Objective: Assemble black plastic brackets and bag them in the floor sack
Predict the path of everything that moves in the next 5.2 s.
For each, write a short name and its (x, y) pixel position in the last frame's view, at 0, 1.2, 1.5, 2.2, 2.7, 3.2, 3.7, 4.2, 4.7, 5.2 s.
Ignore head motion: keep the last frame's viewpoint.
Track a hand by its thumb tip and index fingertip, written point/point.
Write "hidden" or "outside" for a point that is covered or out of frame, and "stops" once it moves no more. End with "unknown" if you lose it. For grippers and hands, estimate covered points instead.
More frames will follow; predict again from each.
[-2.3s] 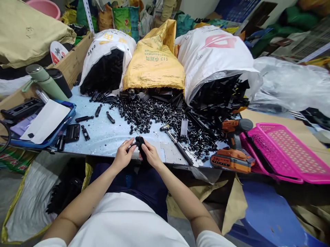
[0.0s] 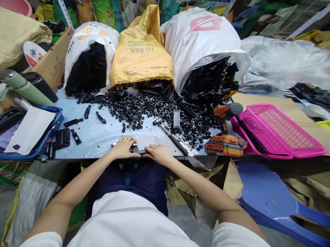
long black plastic arm: (144, 152) (152, 144) (148, 145) (149, 146) (150, 145) (152, 145) (144, 148) (148, 147) stops
left hand: (139, 155)/(137, 141) (136, 143)/(137, 143) (136, 144)/(138, 142) (135, 144)/(138, 143) (132, 147)/(133, 140) (132, 155)/(129, 143) (119, 129)/(121, 129) (107, 141)/(108, 140) (110, 142)/(114, 145) (114, 147)/(117, 140)
right hand: (145, 155)/(148, 151) (138, 143)/(136, 142) (145, 141)/(143, 141) (142, 143)/(141, 143) (136, 141)/(137, 143) (136, 141)/(137, 144) (143, 127)/(141, 125) (135, 148)/(135, 142) (143, 130)/(143, 129) (136, 142)/(134, 141)

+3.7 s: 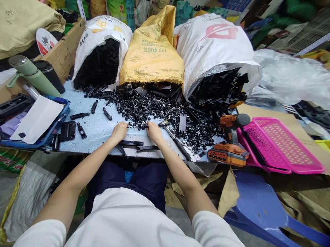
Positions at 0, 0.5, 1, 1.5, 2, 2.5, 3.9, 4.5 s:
black plastic channel bracket: (132, 143) (130, 143) (133, 143) (131, 144) (133, 146) (142, 176) (133, 129) (134, 128)
short black plastic link: (79, 116) (79, 116) (79, 116) (79, 116) (79, 116) (79, 116) (84, 116) (117, 126)
black plastic channel bracket: hidden hidden hidden hidden hidden hidden (140, 97) (134, 142)
left hand: (126, 127)/(127, 127) (115, 138)/(115, 137) (117, 140)/(120, 142) (120, 144)/(123, 138) (141, 152)/(139, 143) (135, 165)/(131, 165) (86, 116)/(84, 116) (119, 127)/(119, 122)
right hand: (150, 127)/(147, 125) (141, 148)/(141, 142) (149, 130)/(150, 129) (143, 142)/(141, 140) (145, 151)/(141, 143) (156, 176)/(156, 167) (142, 110)/(137, 110) (136, 147)/(137, 137)

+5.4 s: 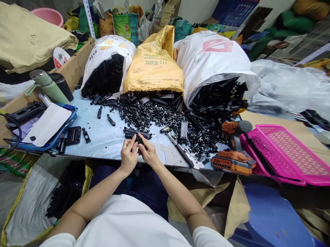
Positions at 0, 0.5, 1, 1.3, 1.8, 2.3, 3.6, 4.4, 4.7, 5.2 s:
short black plastic link: (134, 139) hidden hidden hidden hidden hidden (132, 154) (133, 154) (133, 154) hidden
black plastic channel bracket: (139, 139) (140, 151) (139, 148) (133, 148) (131, 149) (130, 149) (139, 148) (140, 149) (140, 148) (142, 151)
long black plastic arm: hidden hidden hidden (195, 111) (152, 158) (148, 158) (158, 156) (156, 156) stops
left hand: (135, 143)/(136, 135) (137, 149)/(141, 138) (134, 147)/(140, 143) (148, 145)/(146, 132) (147, 149)/(149, 148) (145, 161)/(144, 149) (149, 118)/(150, 121) (130, 144)/(132, 141) (128, 147)/(131, 143) (148, 160)/(147, 148)
right hand: (141, 144)/(139, 133) (154, 130)/(154, 124) (200, 109)/(202, 114) (189, 112)/(190, 110) (154, 161)/(152, 154) (149, 160)/(151, 157) (160, 146)/(159, 142) (154, 144)/(153, 143) (154, 149)/(152, 151) (152, 160)/(150, 149)

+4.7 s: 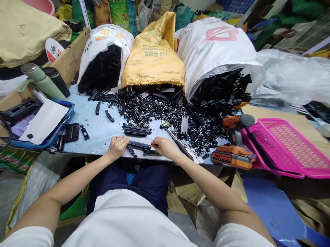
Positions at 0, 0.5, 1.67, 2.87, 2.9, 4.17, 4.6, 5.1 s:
black plastic channel bracket: (140, 145) (141, 147) (159, 193) (133, 120) stops
short black plastic link: (109, 116) (109, 116) (109, 116) (110, 116) (110, 116) (139, 143) hidden hidden
black plastic channel bracket: hidden hidden hidden hidden hidden (145, 142) (138, 140) (143, 147)
left hand: (127, 144)/(130, 139) (147, 157)/(146, 144) (141, 199)/(158, 175) (113, 117)/(109, 120) (113, 118)/(109, 120) (141, 147)/(144, 139) (134, 142)/(136, 135) (139, 147)/(146, 143)
right hand: (153, 145)/(151, 147) (152, 156)/(149, 145) (147, 166)/(135, 160) (154, 95)/(155, 90) (155, 96)/(155, 90) (146, 146)/(143, 136) (139, 144)/(138, 133) (195, 108)/(195, 106)

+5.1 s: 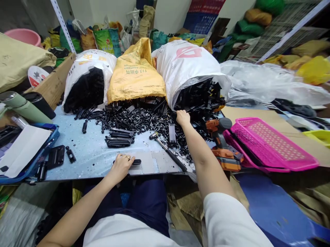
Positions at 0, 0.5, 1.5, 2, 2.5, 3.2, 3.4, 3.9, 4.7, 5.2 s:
black plastic channel bracket: (133, 162) (128, 161) (122, 164) (122, 164) (122, 164) (122, 164) (122, 164) (122, 164) (121, 160) (120, 162)
long black plastic arm: hidden hidden (147, 160) (147, 160) (147, 160) (147, 160) (147, 160) (147, 160) (150, 151) (138, 167)
left hand: (128, 162)/(136, 158) (125, 164)/(127, 155) (96, 209)/(98, 208) (108, 200)/(109, 192) (50, 137)/(63, 137) (27, 149)/(32, 146) (16, 154)/(24, 152) (42, 155)/(45, 156) (132, 160)/(133, 157) (136, 171)/(134, 158)
right hand: (179, 116)/(178, 114) (175, 114)/(180, 119) (156, 166)/(153, 158) (158, 163)/(158, 157) unknown

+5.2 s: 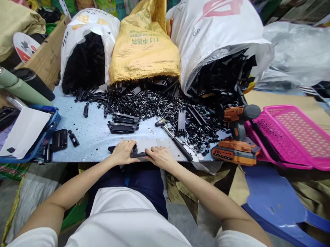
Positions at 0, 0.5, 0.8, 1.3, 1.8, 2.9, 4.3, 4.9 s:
black plastic channel bracket: (123, 149) (127, 147) (136, 147) (136, 147) (135, 147) (138, 149) (126, 153) (121, 137)
long black plastic arm: (142, 154) (148, 150) (153, 154) (156, 152) (156, 152) (153, 149) hidden hidden
left hand: (140, 159)/(137, 146) (146, 151)/(143, 143) (149, 117)/(151, 118) (121, 134)/(124, 132) (123, 143)/(126, 139) (145, 155)/(142, 144) (135, 164)/(126, 150) (129, 141)/(123, 127)
right hand: (145, 156)/(147, 152) (150, 152)/(152, 148) (157, 150)/(159, 145) (156, 114)/(156, 112) (150, 138)/(151, 137) (152, 154)/(151, 145) (118, 126)/(118, 120) (120, 119)/(120, 114)

